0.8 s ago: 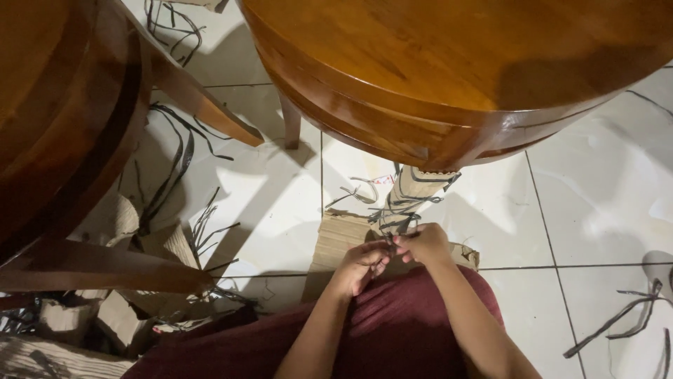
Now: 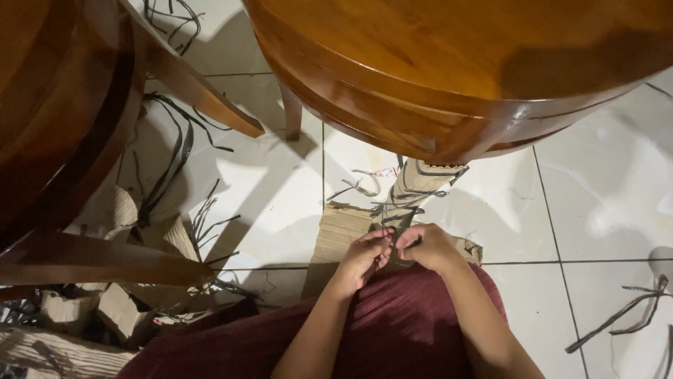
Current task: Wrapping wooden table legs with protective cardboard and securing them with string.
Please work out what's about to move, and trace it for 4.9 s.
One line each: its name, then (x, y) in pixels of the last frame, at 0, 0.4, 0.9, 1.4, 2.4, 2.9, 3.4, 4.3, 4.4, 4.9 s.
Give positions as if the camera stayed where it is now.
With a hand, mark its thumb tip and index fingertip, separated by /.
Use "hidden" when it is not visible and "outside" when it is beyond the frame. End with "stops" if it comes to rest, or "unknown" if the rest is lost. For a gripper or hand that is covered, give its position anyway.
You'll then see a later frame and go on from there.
left hand: (391, 240)/(390, 232) (388, 240)/(385, 241) (398, 263)/(395, 269) (386, 224)/(387, 229) (388, 235)/(383, 230) (390, 238)/(385, 221) (390, 247)/(393, 237) (350, 210)/(350, 213) (353, 205)/(354, 208) (386, 234)/(386, 228)
right hand: (400, 255)/(398, 247) (399, 235)/(406, 240) (384, 240)/(394, 240) (389, 243)/(393, 240) (391, 232)/(398, 227) (386, 235)/(396, 230) (391, 238)/(388, 231) (416, 227)/(417, 233) (415, 227)/(418, 232) (393, 256)/(391, 250)

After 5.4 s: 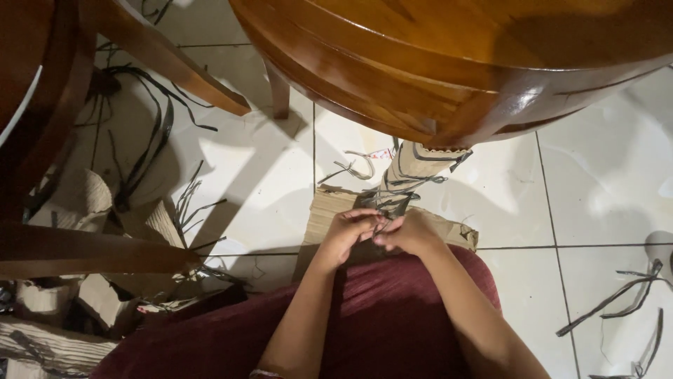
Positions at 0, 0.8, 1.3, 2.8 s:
right hand: (373, 244)/(382, 239) (382, 220)/(387, 221) (383, 222)/(386, 222) (391, 220)/(402, 219)

